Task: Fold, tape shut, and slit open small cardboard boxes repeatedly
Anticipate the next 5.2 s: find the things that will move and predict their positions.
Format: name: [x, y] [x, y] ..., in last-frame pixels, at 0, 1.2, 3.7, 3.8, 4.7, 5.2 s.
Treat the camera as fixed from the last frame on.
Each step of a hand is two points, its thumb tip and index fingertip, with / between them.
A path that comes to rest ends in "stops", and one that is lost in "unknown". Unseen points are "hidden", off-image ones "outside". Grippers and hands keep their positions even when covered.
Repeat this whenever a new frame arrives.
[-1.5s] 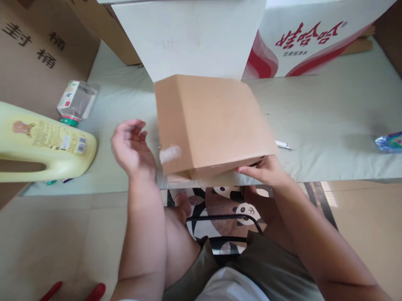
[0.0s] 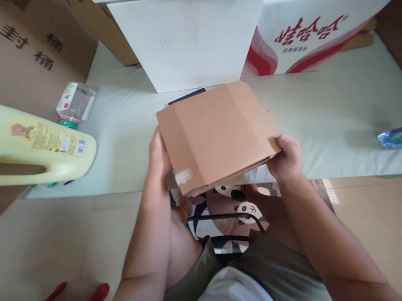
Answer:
small brown cardboard box: [217, 136] [227, 157] [359, 37] stops
small brown cardboard box: [114, 35] [114, 35] [114, 35] [114, 35] [114, 35] [91, 17]
right hand: [277, 135]/[275, 149] [269, 132]/[265, 125] unknown

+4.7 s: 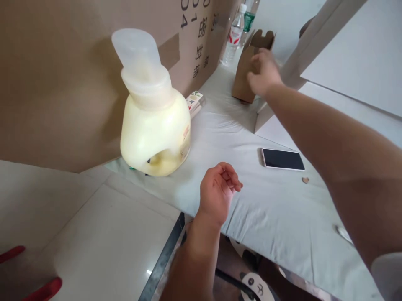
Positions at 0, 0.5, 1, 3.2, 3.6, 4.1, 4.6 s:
small brown cardboard box: [251, 69] [258, 63] [287, 184] [339, 205] [367, 218] [360, 217] [351, 217]
left hand: [222, 166]/[231, 173] [226, 167]/[232, 174] [219, 166]/[219, 167] [346, 235]/[325, 181] [381, 263]/[363, 200] [358, 242]/[357, 200] [347, 219]/[344, 225]

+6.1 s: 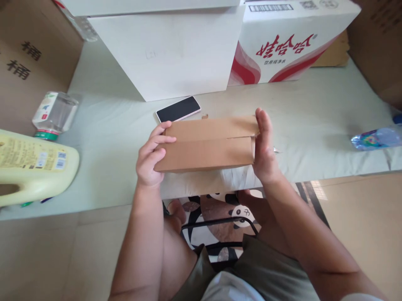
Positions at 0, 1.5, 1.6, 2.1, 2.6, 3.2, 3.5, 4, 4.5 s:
small brown cardboard box: [209, 145] [209, 146] [209, 145] [208, 145] [209, 158] [191, 140] [181, 124] [214, 132] [217, 142]
left hand: [163, 152]/[171, 142] [167, 149]/[179, 142] [167, 149]/[180, 142] [176, 149]/[185, 143] [204, 194]/[205, 147] [186, 176]/[166, 127] [149, 132]/[163, 130] [185, 141]/[199, 142] [196, 152]/[197, 166]
right hand: [261, 153]/[257, 113] [250, 144]/[244, 131] [249, 144]/[244, 134] [249, 144]/[246, 138] [237, 153]/[234, 147] [251, 155]/[248, 124] [243, 154]/[234, 129] [248, 158]/[233, 130] [235, 160]/[225, 148]

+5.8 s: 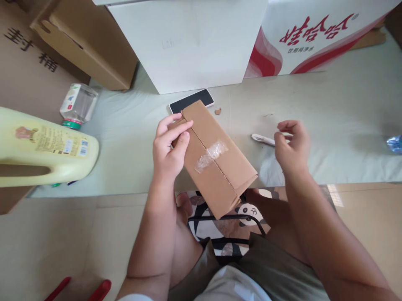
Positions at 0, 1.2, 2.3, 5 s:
white utility knife: [266, 140] [263, 180] [253, 189] [267, 116]
right hand: [273, 137]/[270, 127] [247, 179]/[247, 185] [241, 190]/[244, 200] [237, 159]/[228, 150]

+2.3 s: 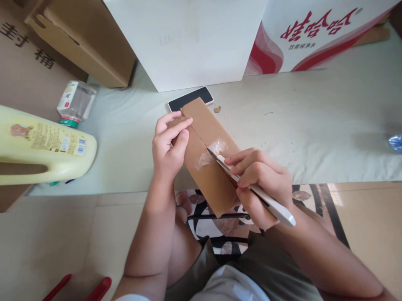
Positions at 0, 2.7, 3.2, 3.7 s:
small brown cardboard box: [209, 156] hidden [215, 129] [215, 124]
white utility knife: [252, 187] [268, 113] stops
right hand: [240, 188]/[243, 199] [237, 157]/[228, 149] [234, 165]/[238, 144] [231, 154]/[247, 134]

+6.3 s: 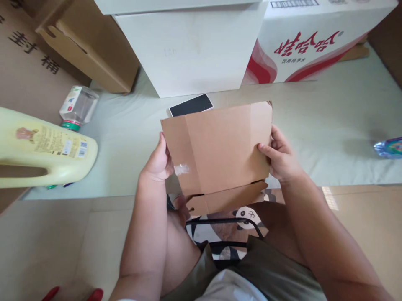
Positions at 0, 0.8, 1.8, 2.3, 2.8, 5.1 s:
small brown cardboard box: [220, 155] [220, 156] outside [391, 67] [361, 43] hidden
small brown cardboard box: [91, 50] [91, 50] [91, 50] [91, 50] [91, 50] [213, 150]
left hand: [164, 130]/[184, 138] [192, 142]/[189, 135] [153, 133]/[164, 138] [167, 133]/[175, 137] [158, 131]/[164, 139] unknown
right hand: [257, 145]/[260, 124] [269, 131]/[267, 130] outside unknown

